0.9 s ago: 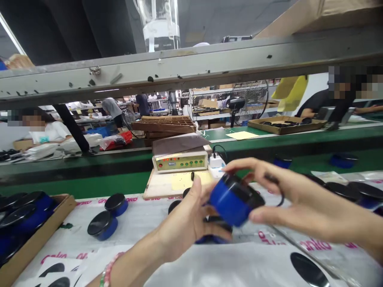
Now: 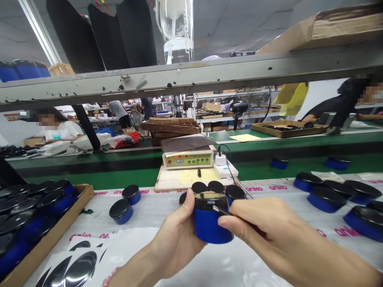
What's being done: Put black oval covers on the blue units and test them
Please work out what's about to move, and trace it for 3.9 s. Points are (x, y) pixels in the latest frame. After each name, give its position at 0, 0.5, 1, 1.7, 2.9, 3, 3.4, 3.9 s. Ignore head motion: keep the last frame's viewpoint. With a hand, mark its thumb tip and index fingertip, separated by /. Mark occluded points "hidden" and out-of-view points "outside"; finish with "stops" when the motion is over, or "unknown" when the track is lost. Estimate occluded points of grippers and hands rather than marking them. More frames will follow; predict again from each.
blue unit with black oval top: (212, 218) (207, 215) (220, 234) (206, 216) stops
black test cable with plug: (223, 211) (243, 192) (249, 207) (274, 203) (227, 180) stops
blue unit with black oval top: (183, 199) (183, 199) (183, 199) hidden (173, 198) (175, 197) (169, 198) hidden
left hand: (192, 186)/(220, 190) (228, 244)/(206, 187) (221, 253)/(252, 266) (211, 205)/(213, 177) (182, 208)/(170, 180) (184, 208)/(171, 178) (173, 206)/(171, 183) (162, 202)/(162, 187)
right hand: (223, 223)/(244, 241) (226, 223)/(235, 237) (239, 231)/(241, 252) (284, 218)/(288, 227) (179, 194)/(180, 188) (175, 198)/(179, 194) (169, 193)/(174, 190) (189, 197)/(190, 192)

